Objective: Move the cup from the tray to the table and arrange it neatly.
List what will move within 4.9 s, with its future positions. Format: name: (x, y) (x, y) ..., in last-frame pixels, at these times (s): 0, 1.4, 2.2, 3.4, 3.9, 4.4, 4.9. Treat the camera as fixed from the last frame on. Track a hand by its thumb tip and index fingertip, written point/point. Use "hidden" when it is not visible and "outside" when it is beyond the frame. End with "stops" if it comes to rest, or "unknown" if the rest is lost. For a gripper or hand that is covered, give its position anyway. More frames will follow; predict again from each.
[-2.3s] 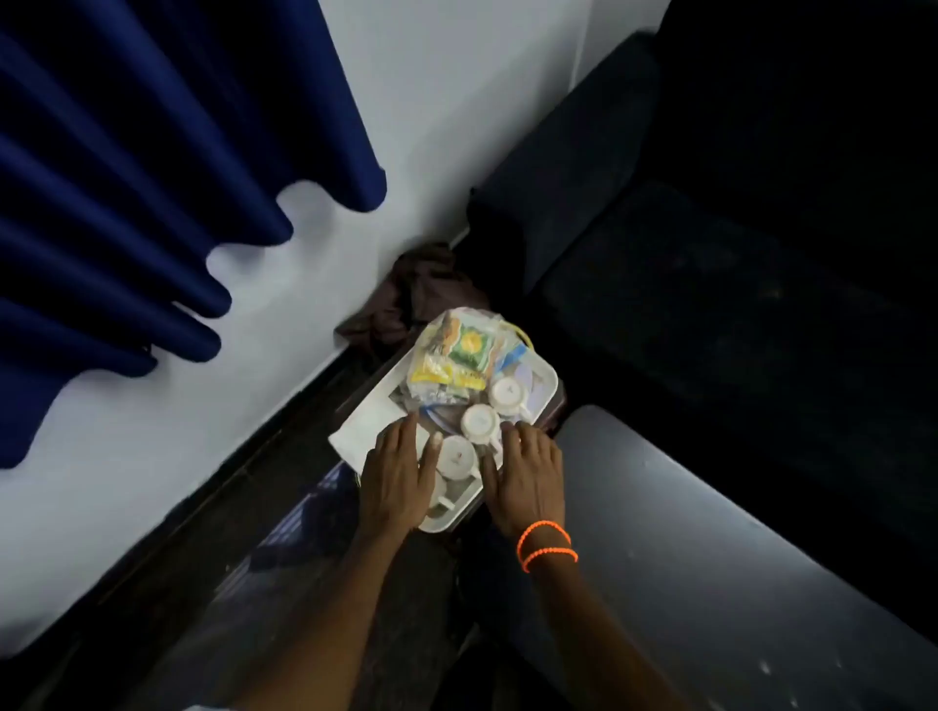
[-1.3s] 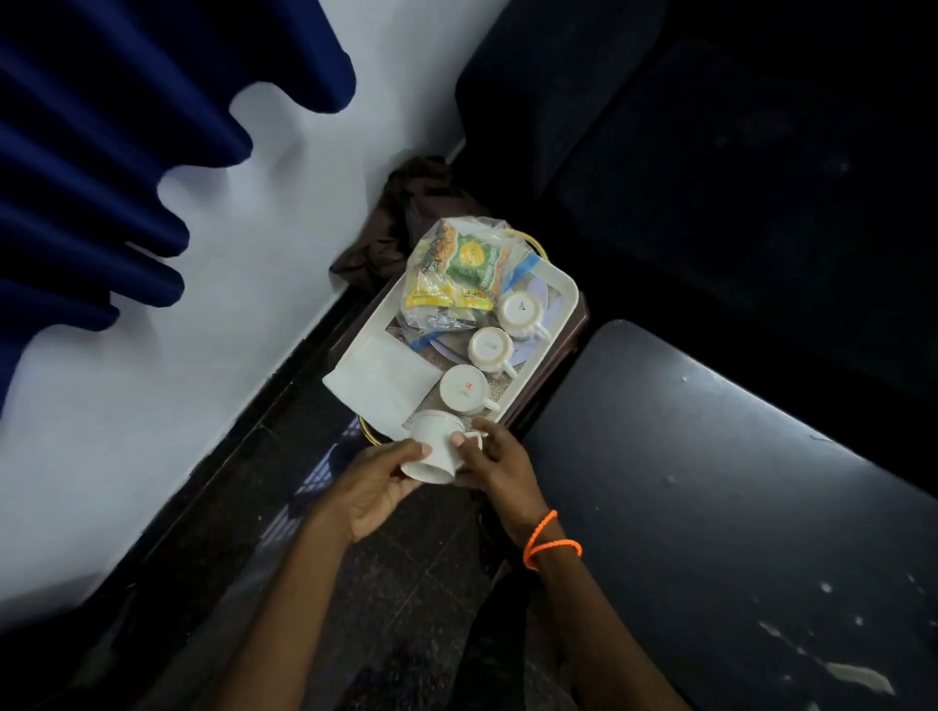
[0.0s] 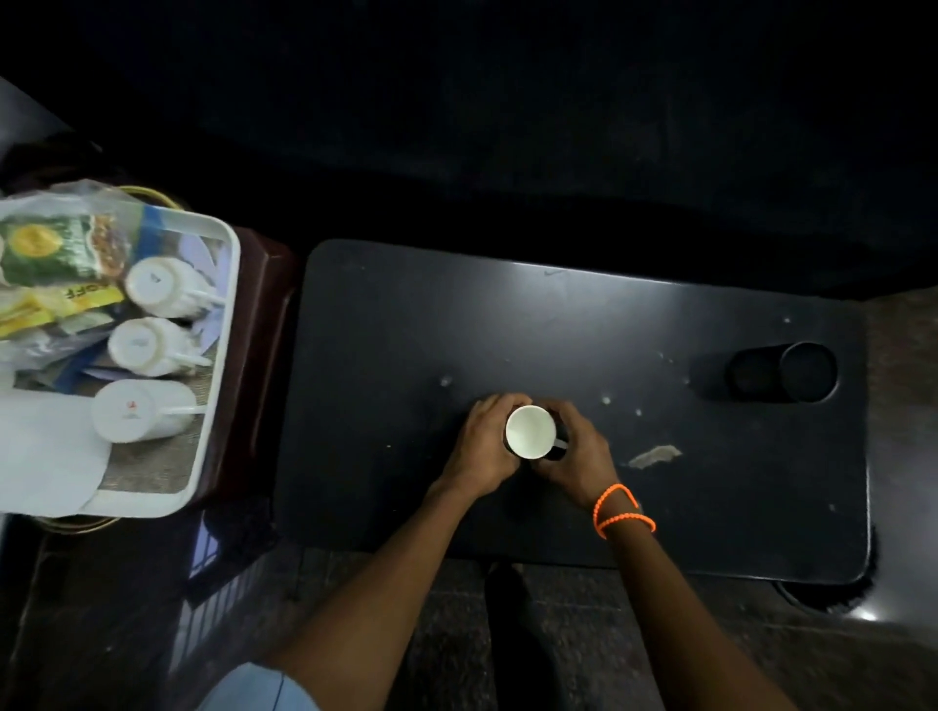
plain white mug: (144, 410) (153, 426) (459, 409) (478, 417) stops
white patterned teacup: (151, 346) (151, 346) (151, 346) (148, 345) (148, 362) (341, 329) (525, 345)
left hand: (511, 456)/(522, 406) (147, 445)/(166, 425) (477, 438)/(438, 404) (168, 355)/(129, 351) (129, 338)/(136, 345) (324, 345)/(312, 318) (528, 322)/(516, 328)
right hand: (533, 466)/(539, 412) (167, 404)/(178, 402) (475, 367)/(453, 371) (240, 328)/(234, 329) (175, 358)/(170, 348) (349, 338)/(367, 294) (508, 375)/(532, 334)

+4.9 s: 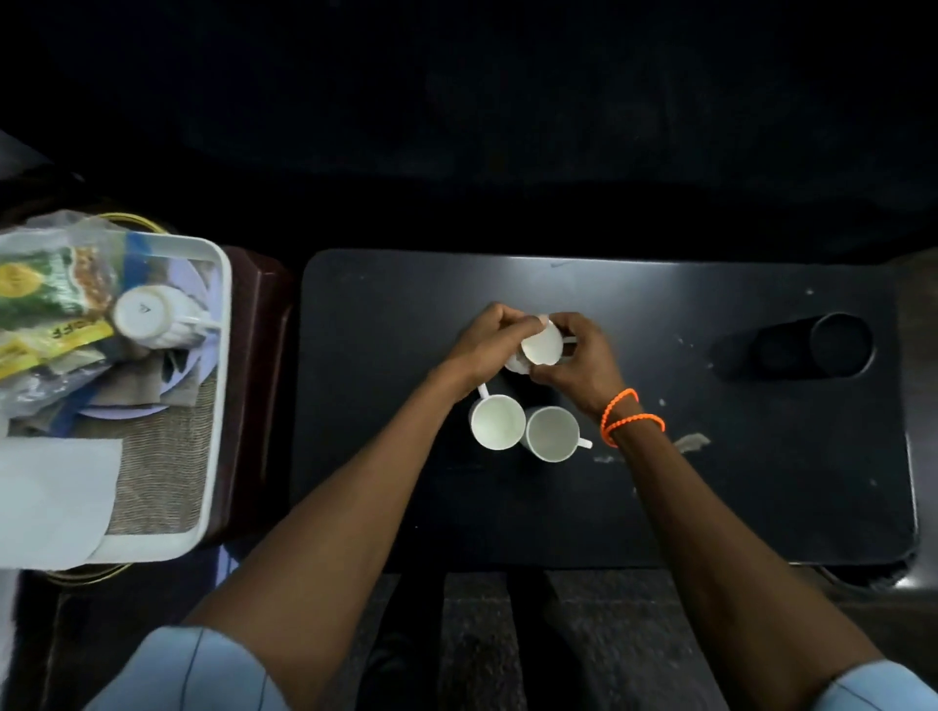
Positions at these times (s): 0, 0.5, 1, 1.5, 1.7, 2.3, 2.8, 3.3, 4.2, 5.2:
plain white mug: (553, 434) (553, 434) (553, 434) (553, 434) (553, 434) (553, 434) (553, 434) (553, 434) (592, 470) (638, 508)
white patterned teacup: (539, 343) (532, 370) (529, 377) stops
white patterned teacup: (158, 317) (158, 317) (158, 317) (160, 307) (158, 315) (423, 359) (444, 390) (454, 391) stops
left hand: (541, 318)/(529, 326) (521, 353)/(519, 357) (396, 315)/(398, 315) (108, 278)/(124, 305) (126, 280)/(134, 317) (446, 397)/(419, 359) (463, 416)/(424, 389) (503, 477)/(486, 459) (608, 513)/(588, 452) (508, 495)/(480, 463)
right hand: (525, 376)/(546, 331) (527, 397)/(541, 352) (483, 323)/(482, 300) (169, 326)/(190, 295) (169, 326)/(176, 293) (459, 371)/(440, 339) (490, 374)/(461, 366) (598, 420)/(587, 403) (652, 476)/(629, 460) (637, 464)/(630, 441)

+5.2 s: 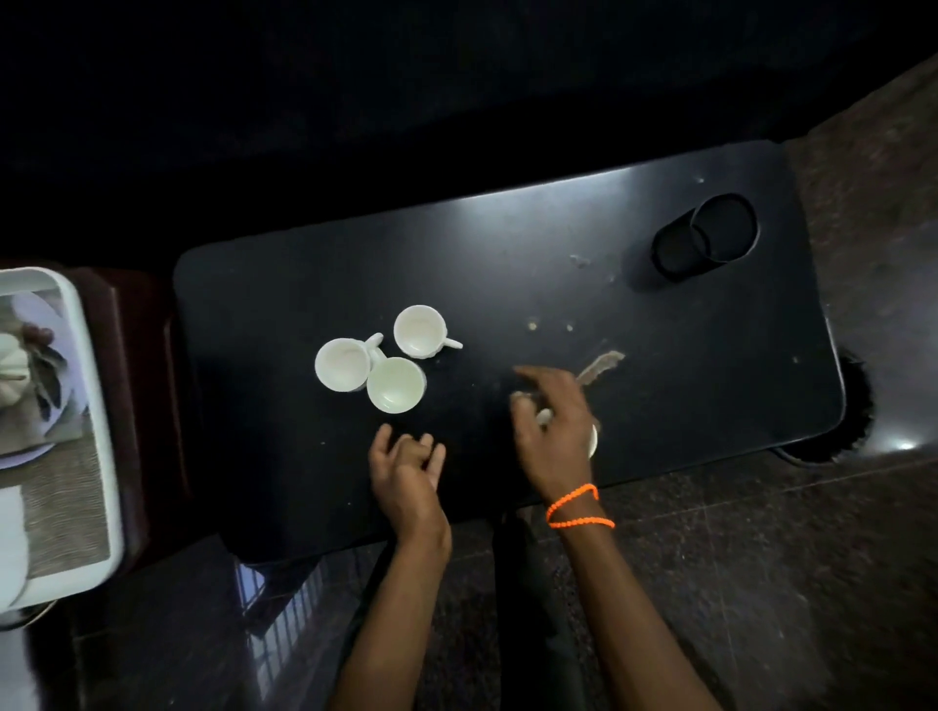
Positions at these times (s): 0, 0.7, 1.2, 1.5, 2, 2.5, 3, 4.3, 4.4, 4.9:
plain white mug: (396, 384) (395, 389) (385, 416) (385, 420) (408, 437) (438, 472) stops
white patterned teacup: (421, 331) (421, 331) (421, 331) (421, 331) (421, 331) (421, 331) (421, 331) (515, 323) stops
left hand: (419, 453)/(392, 429) (362, 407)/(377, 394) (352, 414)/(357, 402) (349, 417)/(393, 414) (367, 429)/(385, 416) (396, 452)/(420, 441) (369, 345)/(406, 350) (482, 274)/(510, 307) (461, 274)/(478, 315) (323, 303)/(356, 332)
right hand: (523, 395)/(518, 373) (408, 400)/(403, 367) (408, 407)/(417, 369) (401, 415)/(399, 401) (429, 446)/(428, 419) (464, 488)/(458, 455) (465, 400)/(458, 383) (558, 317)/(539, 312) (555, 324)/(563, 307) (361, 356)/(355, 365)

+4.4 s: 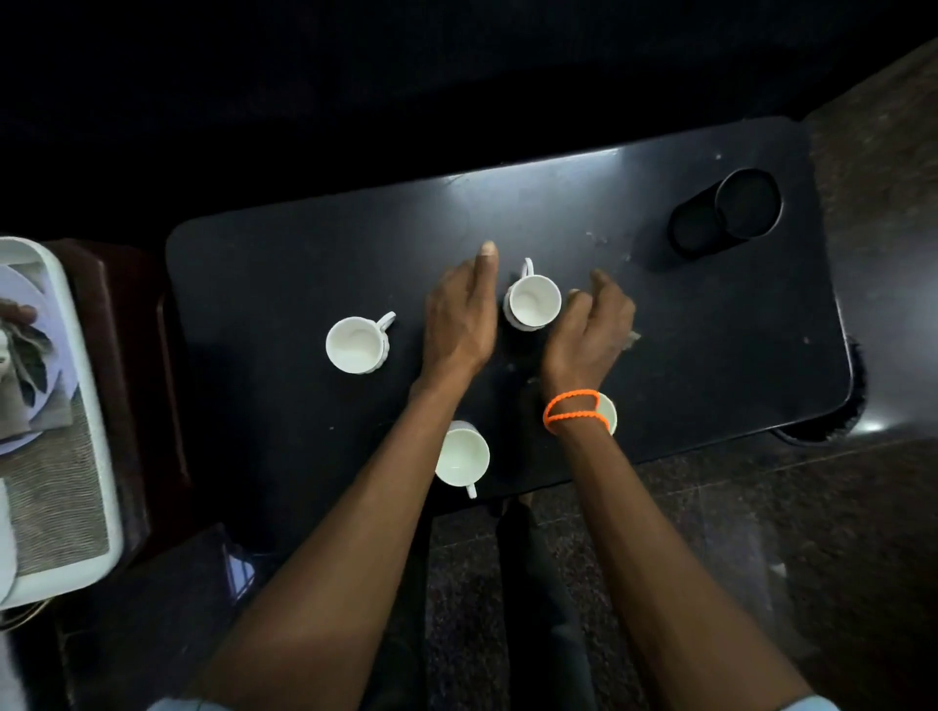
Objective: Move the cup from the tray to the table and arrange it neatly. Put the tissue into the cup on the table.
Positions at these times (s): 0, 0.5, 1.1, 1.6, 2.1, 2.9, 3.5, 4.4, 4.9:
plain white mug: (602, 415) (602, 415) (602, 415) (602, 415) (557, 406) (587, 420) stops
white patterned teacup: (358, 344) (359, 340) (410, 324) stops
white tissue: (7, 545) (7, 545) (7, 545) (7, 545) (7, 545) (7, 545) (7, 545) (54, 392) (389, 254)
left hand: (485, 248)/(499, 292) (335, 279)/(368, 311) (435, 338)/(404, 304) (445, 344)/(374, 303) (500, 446)/(438, 396) (303, 395)/(285, 386) outside outside (383, 274)/(363, 257)
right hand: (580, 302)/(586, 284) (377, 336)/(368, 346) (484, 291)/(503, 270) (508, 313)/(558, 278) (548, 425)/(567, 385) (356, 410)/(378, 401) outside outside (400, 271)/(415, 243)

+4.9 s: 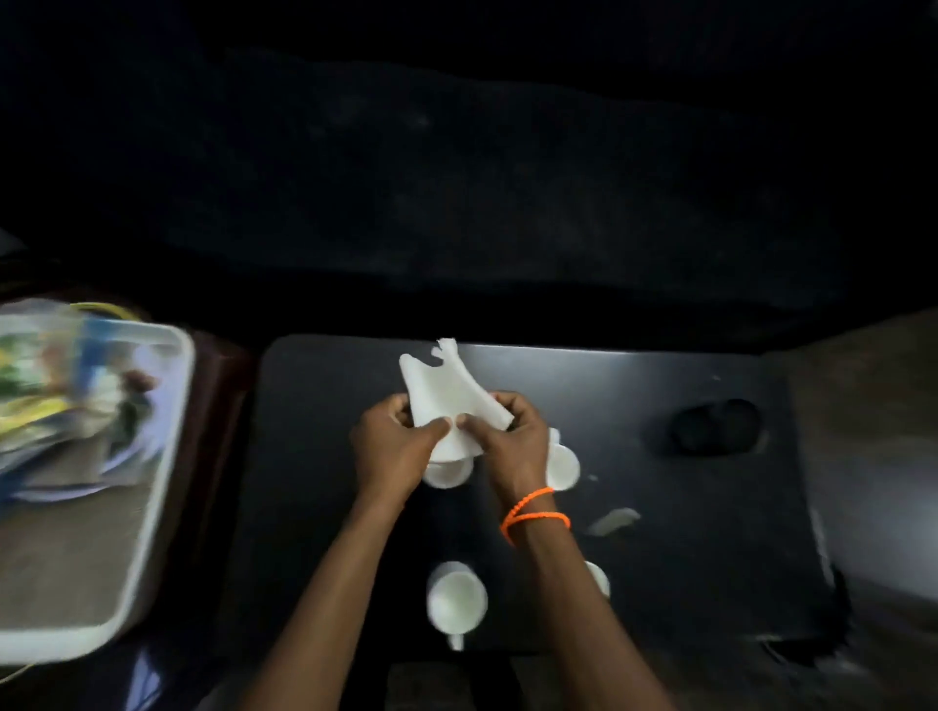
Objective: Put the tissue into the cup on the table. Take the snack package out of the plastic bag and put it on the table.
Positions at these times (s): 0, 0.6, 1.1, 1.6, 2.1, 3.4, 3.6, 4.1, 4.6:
white tissue: (448, 402) (745, 449) (747, 422) (739, 426) (724, 501) (699, 532) stops
black tumbler cup: (715, 428) (715, 428) (708, 418) (711, 425) (694, 475) (648, 512) (640, 518) stops
clear plastic zip bag: (44, 393) (44, 393) (44, 393) (44, 393) (44, 393) (44, 393) (44, 393) (44, 393) (62, 382)
yellow snack packet: (32, 415) (32, 415) (32, 415) (32, 415) (32, 415) (32, 415) (32, 415) (32, 415) (9, 434)
left hand: (448, 423)/(436, 406) (743, 455)/(753, 444) (710, 400)/(707, 412) (729, 402)/(714, 410) (708, 461)/(706, 461) (564, 441)/(579, 442) (411, 398)/(439, 408) outside/(27, 404) outside
right hand: (462, 424)/(480, 406) (790, 477)/(796, 454) (774, 425)/(801, 417) (809, 435)/(759, 441) (780, 506)/(741, 489) (664, 440)/(664, 436) (477, 391)/(487, 387) (34, 396)/(60, 389) outside

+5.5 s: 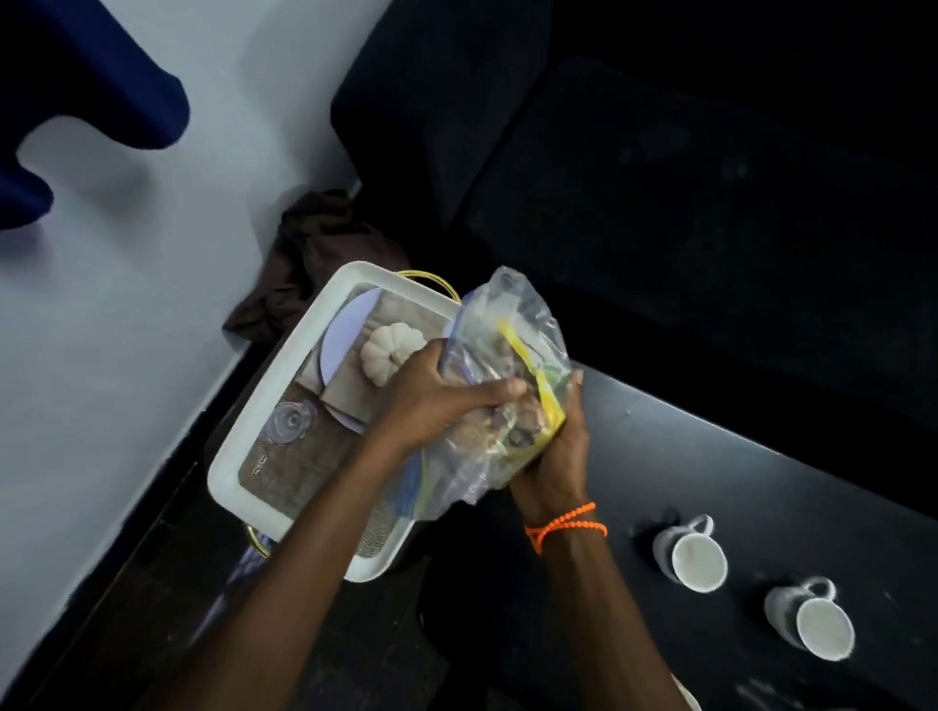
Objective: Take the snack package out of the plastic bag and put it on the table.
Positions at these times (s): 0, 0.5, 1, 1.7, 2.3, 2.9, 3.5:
clear plastic zip bag: (491, 388) (572, 500) (594, 519) (624, 548) (557, 519) (540, 561) (545, 561)
brown snack packet: hidden hidden hidden (604, 537) (528, 519) (616, 433) (635, 448)
yellow snack packet: (536, 388) hidden hidden (640, 518) (566, 485) (533, 553) (506, 510)
left hand: (524, 389)/(485, 362) (606, 454)/(580, 468) (627, 510)/(646, 510) (599, 487)/(595, 507) (507, 469)/(509, 489) (482, 493)/(488, 524) (499, 501)/(500, 548)
right hand: (569, 368)/(504, 356) (622, 515)/(613, 519) (649, 526)/(647, 515) (771, 562)/(763, 541) (560, 525)/(551, 514) (631, 440)/(632, 445) (512, 523)/(522, 508)

